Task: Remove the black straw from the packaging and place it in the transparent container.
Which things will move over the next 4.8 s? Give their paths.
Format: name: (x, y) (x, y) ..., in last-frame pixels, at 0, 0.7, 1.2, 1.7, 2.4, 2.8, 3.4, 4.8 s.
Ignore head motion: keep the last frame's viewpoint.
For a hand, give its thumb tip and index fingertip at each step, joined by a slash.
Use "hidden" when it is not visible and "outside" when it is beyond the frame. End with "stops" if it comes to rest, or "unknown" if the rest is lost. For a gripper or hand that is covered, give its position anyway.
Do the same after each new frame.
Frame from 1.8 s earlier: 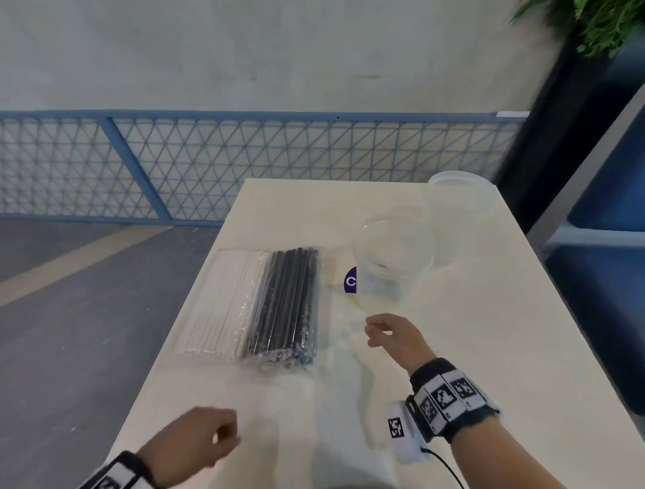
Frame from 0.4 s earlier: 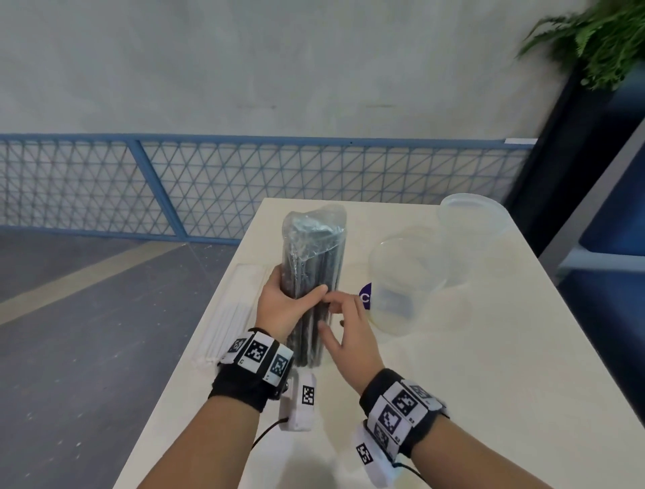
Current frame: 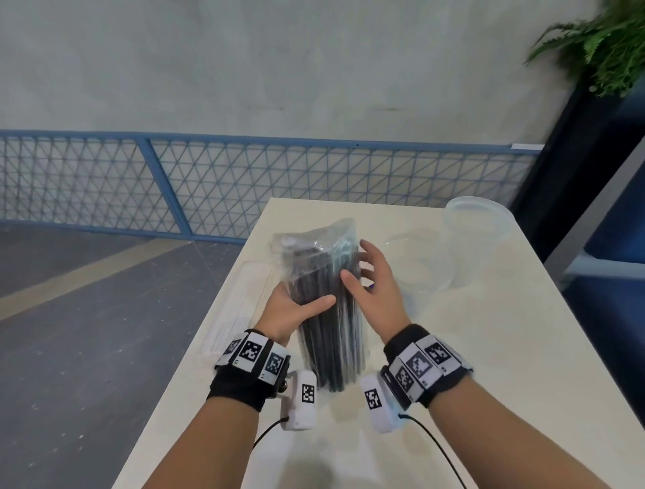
clear plastic packaging bag for black straws: (324, 305) (331, 312) (330, 314) (333, 314) (332, 325) (338, 326) (337, 318) (344, 305)
left hand: (332, 299)/(323, 273) (341, 308)/(325, 282) (338, 306)/(325, 286) (343, 301)/(329, 277) (340, 305)/(330, 281) (343, 312)/(333, 291) (342, 313)/(328, 289) (363, 310)/(343, 266)
right hand: (343, 272)/(358, 242) (369, 258)/(367, 258) (363, 260)/(361, 265) (370, 262)/(358, 264) (345, 267)/(343, 266) (362, 234)/(363, 237) (364, 205)/(370, 206) (338, 284)/(338, 251)

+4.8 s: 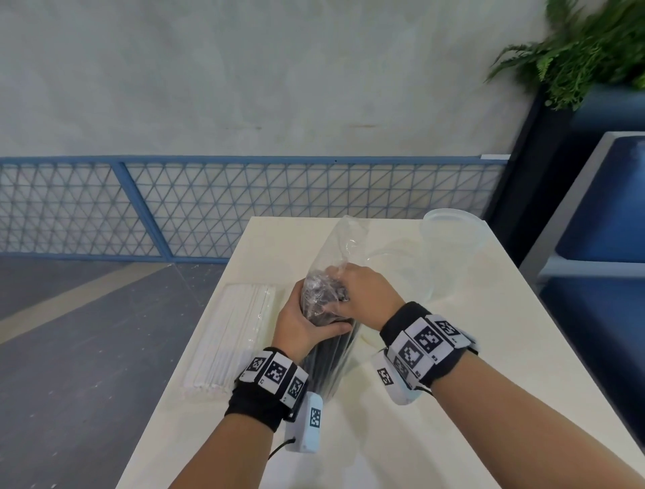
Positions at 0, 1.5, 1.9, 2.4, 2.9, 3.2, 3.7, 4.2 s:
bunch of wrapped black straws: hidden (330, 263) (330, 268) (349, 243) (355, 239) (351, 236) (361, 230) (362, 230)
left hand: (348, 330)/(325, 286) (333, 292)/(315, 267) (338, 302)/(316, 271) (334, 299)/(313, 271) (342, 300)/(322, 278) (345, 298)/(325, 272) (331, 267)/(325, 258) (329, 259)/(332, 264)
right hand: (322, 305)/(319, 271) (330, 224)/(326, 221) (304, 264)/(336, 244) (330, 214)/(341, 212) (331, 243)/(342, 232) (324, 236)/(343, 224) (335, 229)/(344, 222) (334, 229)/(347, 222)

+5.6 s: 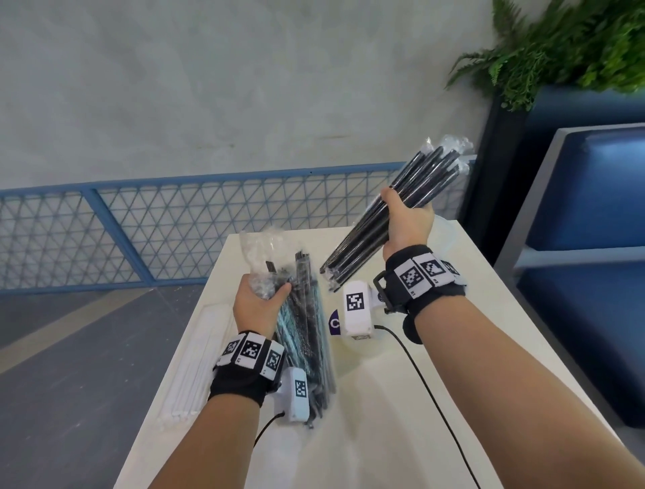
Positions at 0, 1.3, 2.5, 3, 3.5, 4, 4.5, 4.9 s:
clear plastic packaging bag for black straws: (297, 325) (282, 327) (279, 321) (286, 320) (284, 319) (287, 325) (293, 331) (295, 334)
bunch of wrapped black straws: (393, 215) (331, 277) stops
left hand: (289, 282)/(267, 276) (291, 309)/(267, 282) (293, 312)/(262, 284) (297, 317)/(271, 286) (298, 318)/(268, 283) (297, 324)/(270, 282) (304, 330)/(283, 294) (299, 329)/(278, 296)
right hand: (380, 192)/(394, 191) (272, 301)/(303, 265) (311, 283)/(309, 271) (304, 294)/(304, 263) (315, 283)/(297, 261) (310, 293)/(282, 266) (311, 323)/(292, 280) (300, 322)/(297, 288)

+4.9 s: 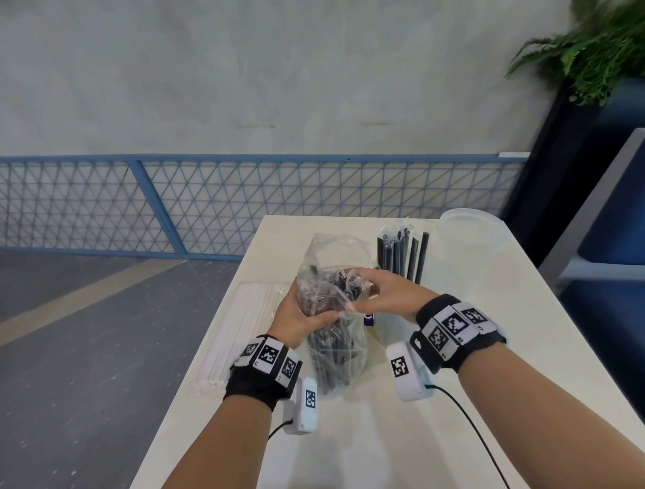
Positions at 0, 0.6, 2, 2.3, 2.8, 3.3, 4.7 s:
clear plastic packaging bag for black straws: (335, 321) (337, 318) (336, 319) (339, 318) (338, 312) (342, 310) (335, 311)
bunch of wrapped black straws: hidden hidden (352, 299) (360, 286) (369, 260) (405, 221) (425, 242)
left hand: (338, 316)/(319, 280) (341, 315)/(320, 284) (339, 317)/(317, 282) (343, 316)/(325, 281) (346, 308)/(324, 277) (351, 314)/(330, 283) (341, 302)/(320, 280)
right hand: (343, 309)/(340, 274) (330, 289)/(342, 268) (332, 301)/(337, 281) (340, 276)/(359, 263) (345, 255)/(378, 227) (382, 217)/(393, 214) (402, 233)/(424, 224)

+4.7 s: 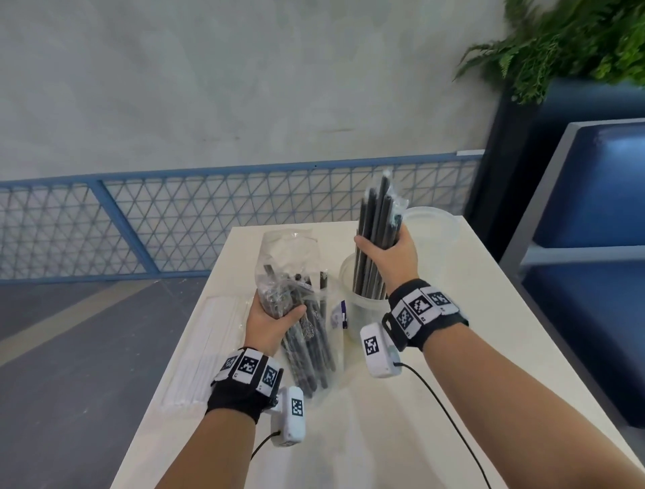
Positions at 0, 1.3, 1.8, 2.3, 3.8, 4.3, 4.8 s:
clear plastic packaging bag for black straws: (298, 318) (301, 327) (306, 336) (307, 333) (308, 316) (290, 317) (296, 314)
bunch of wrapped black straws: (377, 242) (357, 262) (357, 262) (357, 262) hidden hidden hidden
bunch of wrapped black straws: hidden hidden (311, 333) (324, 314) (355, 244) (405, 202) (375, 248)
left hand: (303, 308)/(281, 288) (301, 324)/(299, 307) (305, 338)/(308, 307) (304, 319)/(310, 306) (304, 300)/(300, 297) (281, 297)/(275, 294) (288, 298)/(286, 297)
right hand: (354, 236)/(374, 225) (299, 314)/(303, 290) (293, 327)/(292, 291) (305, 300)/(305, 284) (344, 211)/(357, 209) (403, 158)/(428, 162) (356, 234)/(372, 227)

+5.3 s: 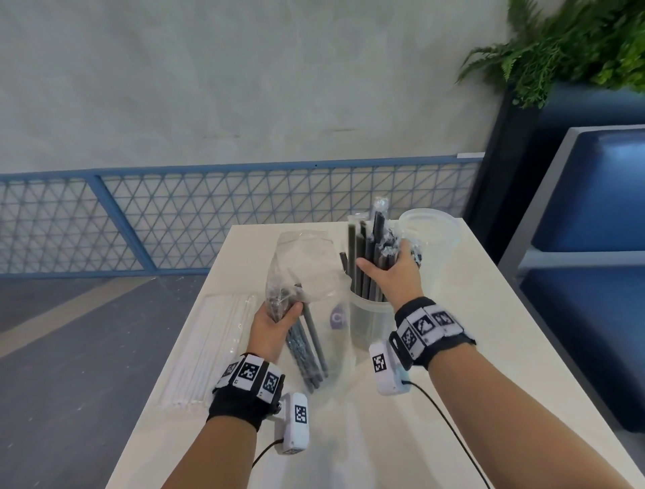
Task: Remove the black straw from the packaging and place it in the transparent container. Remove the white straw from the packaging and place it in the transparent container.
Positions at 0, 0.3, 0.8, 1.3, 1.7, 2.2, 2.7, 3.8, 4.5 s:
clear plastic packaging bag for black straws: (309, 313) (302, 319) (302, 336) (305, 335) (306, 323) (307, 319) (297, 333) (297, 330) (395, 392)
bunch of wrapped black straws: (303, 341) (302, 345) (291, 347) (292, 344) (307, 320) (327, 275) (420, 187) hidden hidden
left hand: (299, 305)/(298, 297) (297, 307)/(299, 303) (278, 290)/(306, 295) (280, 281)/(297, 272) (270, 284)/(297, 286) (270, 286)/(295, 307) (247, 299)/(280, 315) (235, 326)/(281, 318) (353, 356)/(341, 342)
right hand: (357, 259)/(384, 239) (331, 266)/(322, 259) (294, 304)/(306, 319) (280, 321)/(282, 302) (304, 276)/(307, 277) (307, 263)/(311, 263) (398, 170)/(406, 172) (377, 352)/(391, 327) (436, 378)/(436, 364)

